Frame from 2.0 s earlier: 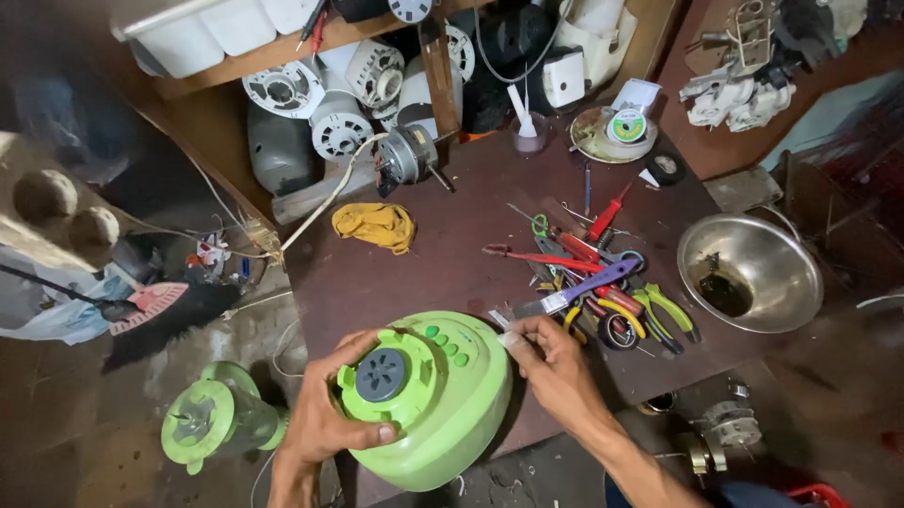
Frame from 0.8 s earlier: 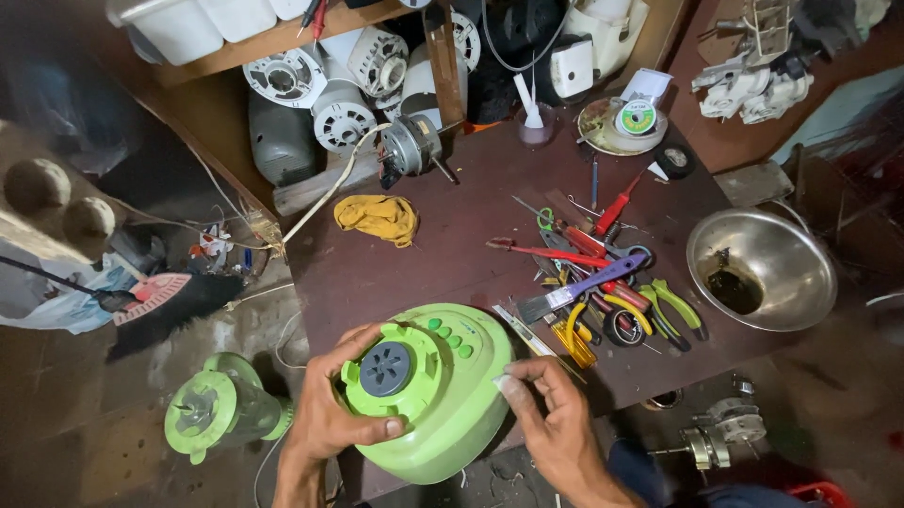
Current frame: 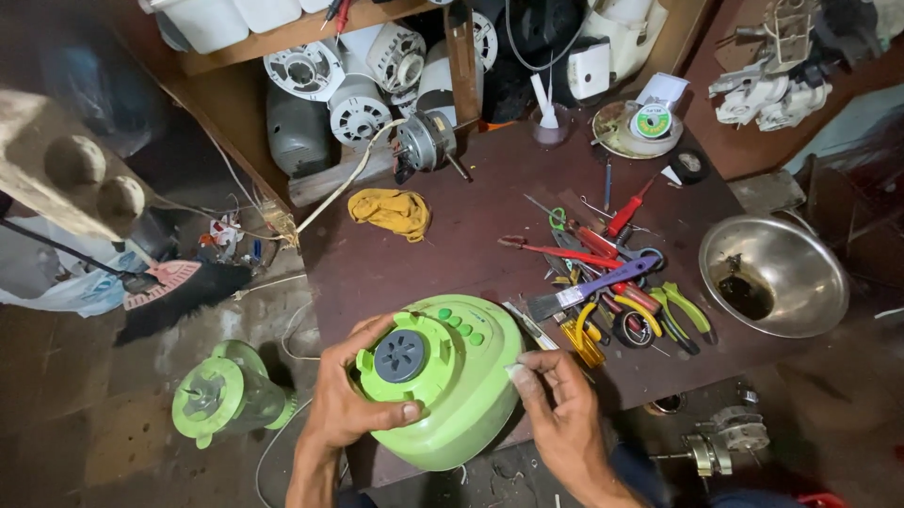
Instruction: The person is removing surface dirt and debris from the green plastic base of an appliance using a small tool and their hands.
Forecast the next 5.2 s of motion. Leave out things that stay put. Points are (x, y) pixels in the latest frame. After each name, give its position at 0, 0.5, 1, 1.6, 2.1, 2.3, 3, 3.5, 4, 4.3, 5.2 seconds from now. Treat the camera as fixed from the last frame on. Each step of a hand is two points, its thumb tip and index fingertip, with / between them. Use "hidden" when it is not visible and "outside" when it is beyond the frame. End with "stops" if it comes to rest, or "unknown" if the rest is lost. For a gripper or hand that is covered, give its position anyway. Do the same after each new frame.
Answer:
small metal scraper blade: (514, 370) (515, 373) (511, 372) (506, 378) (489, 409) (522, 348) (520, 339) (520, 334) (519, 362) (515, 372) (507, 393)
left hand: (415, 410)/(409, 319) (417, 406)/(398, 314) (417, 405)/(396, 313) (420, 399)/(397, 313) (419, 399)/(395, 312) (401, 409)/(392, 315) (387, 412)/(393, 320) (392, 414)/(403, 323) (402, 413)/(408, 322) (405, 410)/(407, 321) (414, 394)/(383, 311)
right hand: (521, 377)/(520, 366) (519, 383)/(520, 370) (517, 378)/(516, 366) (511, 389)/(511, 377) (493, 416)/(492, 407) (525, 358)/(526, 348) (523, 341)/(521, 339) (524, 337)/(522, 336) (524, 368)/(523, 359) (520, 379)/(518, 370) (509, 402)/(523, 388)

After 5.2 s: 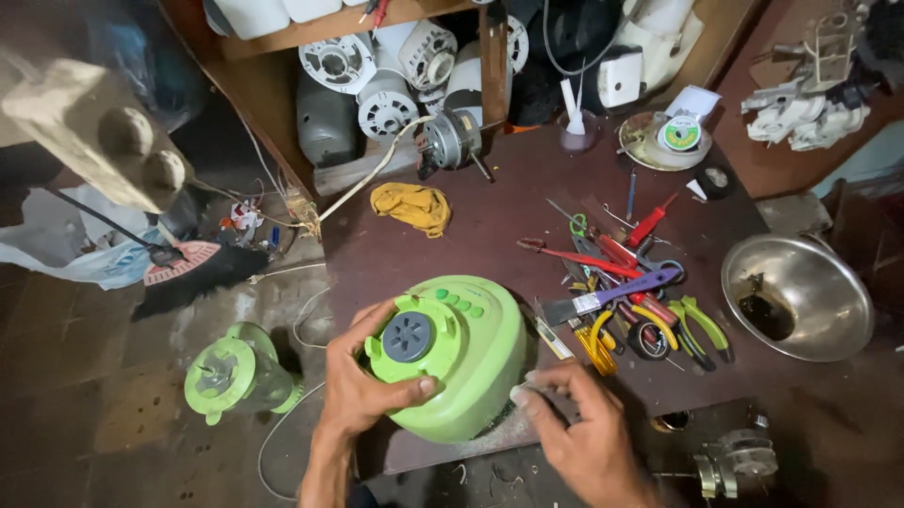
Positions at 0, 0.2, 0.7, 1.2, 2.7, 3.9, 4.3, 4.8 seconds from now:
green blender base: (451, 357) (435, 337) (437, 337) (418, 329) (411, 328) stops
small metal scraper blade: (520, 391) (526, 390) (521, 367) (497, 346) (481, 329) stops
left hand: (429, 384)/(402, 301) (423, 360)/(376, 293) (449, 363)/(395, 295) (374, 322)/(373, 293) (383, 334)/(371, 296) stops
right hand: (521, 400)/(536, 387) (512, 405)/(531, 374) (520, 375)/(517, 355) (502, 354)/(501, 337) (482, 331)/(483, 323) (481, 338)/(485, 333) stops

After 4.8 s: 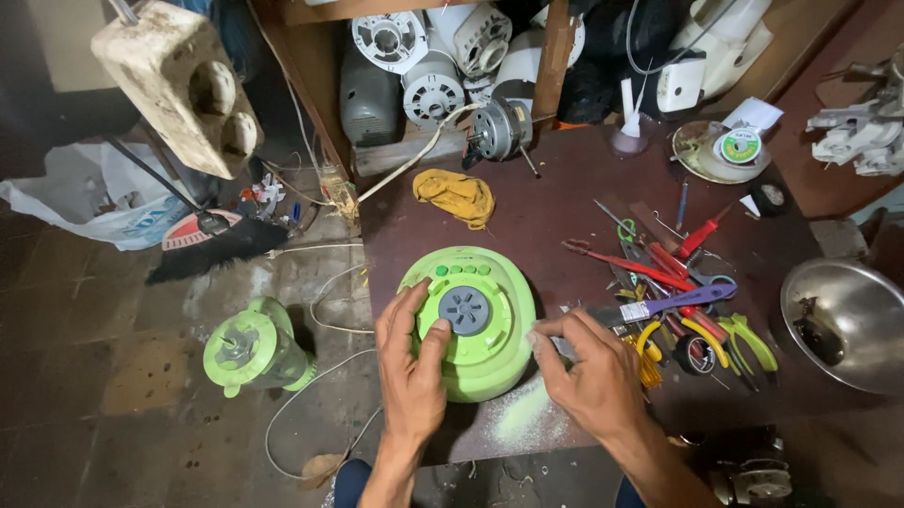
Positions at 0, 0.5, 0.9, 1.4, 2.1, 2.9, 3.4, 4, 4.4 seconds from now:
small metal scraper blade: (534, 336) (533, 345) (535, 341) (532, 347) (533, 353) (525, 362) (537, 328) (535, 328) (533, 343)
right hand: (537, 338)/(541, 334) (533, 352)/(539, 345) (536, 345)/(541, 342) (533, 352)/(538, 347) (536, 357)/(537, 356) (531, 372)/(533, 364) (539, 332)/(543, 325) (538, 331)/(542, 326) (536, 345)/(540, 341)

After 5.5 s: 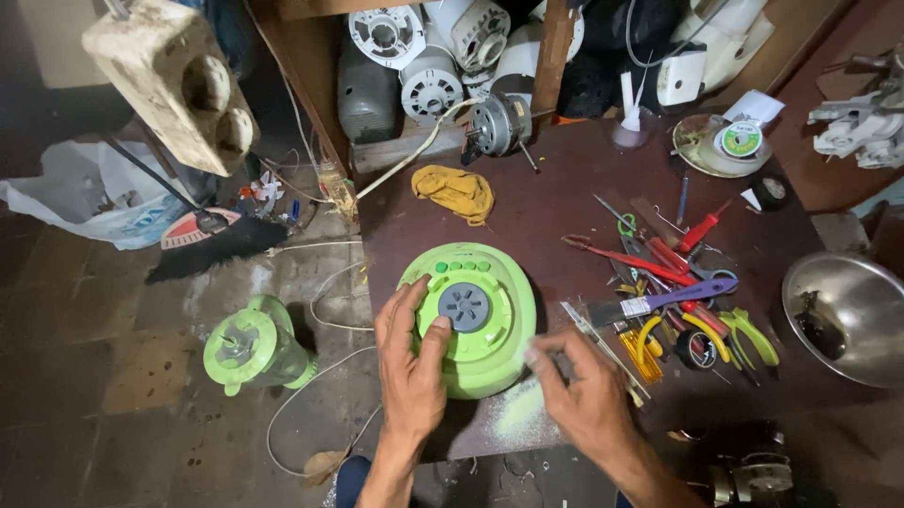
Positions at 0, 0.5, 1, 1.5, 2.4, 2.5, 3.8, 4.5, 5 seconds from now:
green blender base: (465, 319) (466, 320) (466, 321) (468, 321) (479, 320) (480, 321) (487, 314) stops
small metal scraper blade: (533, 353) (527, 361) (527, 364) (530, 362) (548, 348) (552, 341) (553, 348) (556, 347) (542, 364)
left hand: (439, 324)/(426, 282) (441, 325)/(426, 282) (440, 324)/(427, 282) (441, 324)/(427, 283) (493, 339)/(438, 284) (495, 338)/(437, 284) (507, 328)/(445, 286) stops
right hand: (534, 357)/(535, 350) (535, 367)/(535, 357) (533, 369)/(534, 358) (533, 367)/(535, 356) (552, 353)/(552, 345) (554, 347)/(557, 338) (556, 352)/(559, 342) (556, 351)/(561, 342) (544, 365)/(544, 359)

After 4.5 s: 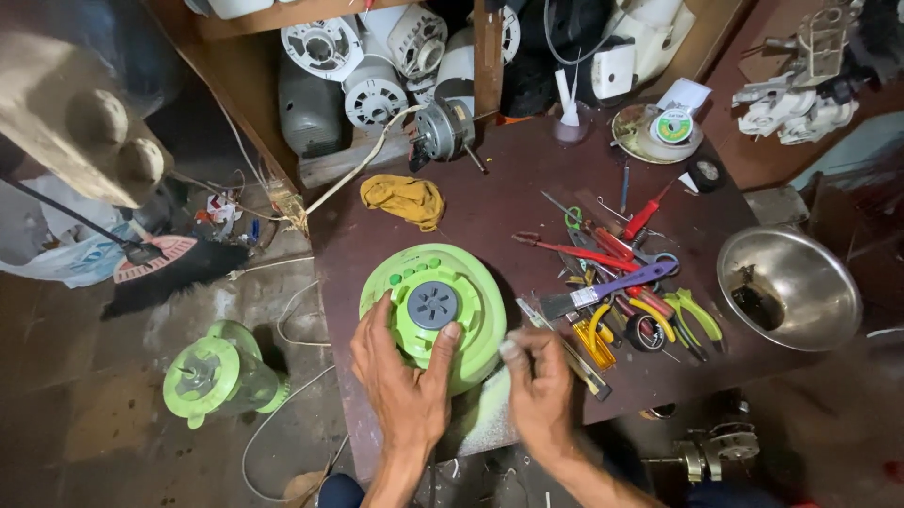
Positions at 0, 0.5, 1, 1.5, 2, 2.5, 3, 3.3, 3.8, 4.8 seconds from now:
small metal scraper blade: (507, 346) (494, 364) (489, 367) (510, 324) (503, 350) (515, 320) (513, 328) (515, 327) (510, 340) (516, 330)
left hand: (451, 332)/(389, 295) (450, 330)/(391, 295) (450, 330)/(390, 295) (455, 328)/(406, 273) (456, 326)/(406, 275) (459, 327)/(403, 275) (463, 324)/(404, 277) stops
right hand: (507, 349)/(512, 340) (495, 365)/(496, 359) (492, 371)/(493, 367) (513, 332)/(515, 322) (505, 356)/(507, 348) (518, 325)/(519, 315) (516, 334)/(519, 324) (517, 334)/(523, 321) (512, 347)/(516, 334) (518, 336)/(523, 327)

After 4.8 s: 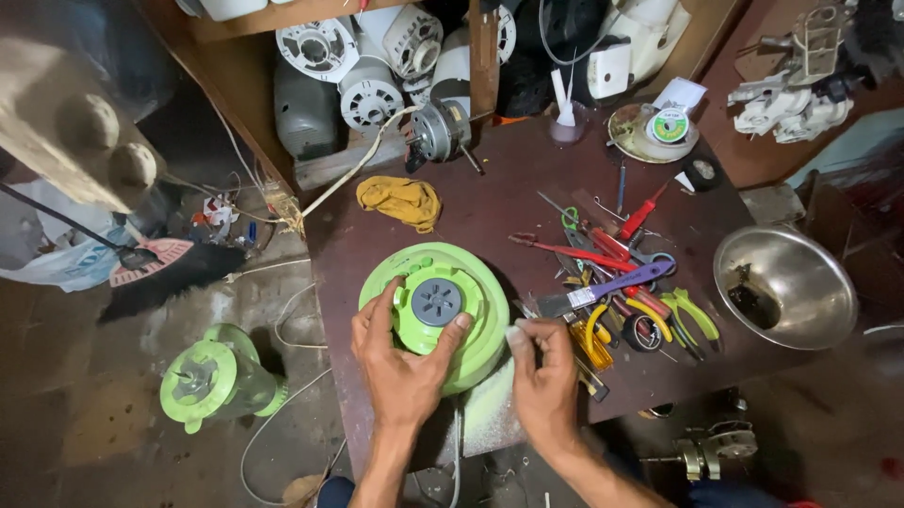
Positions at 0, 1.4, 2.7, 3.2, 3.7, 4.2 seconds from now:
small metal scraper blade: (513, 332) (507, 341) (515, 313) (513, 312) (515, 308) (503, 340)
right hand: (515, 337)/(520, 329) (511, 345)/(516, 339) (522, 319)/(523, 315) (517, 319)/(521, 316) (518, 317)/(521, 312) (506, 347)/(509, 339)

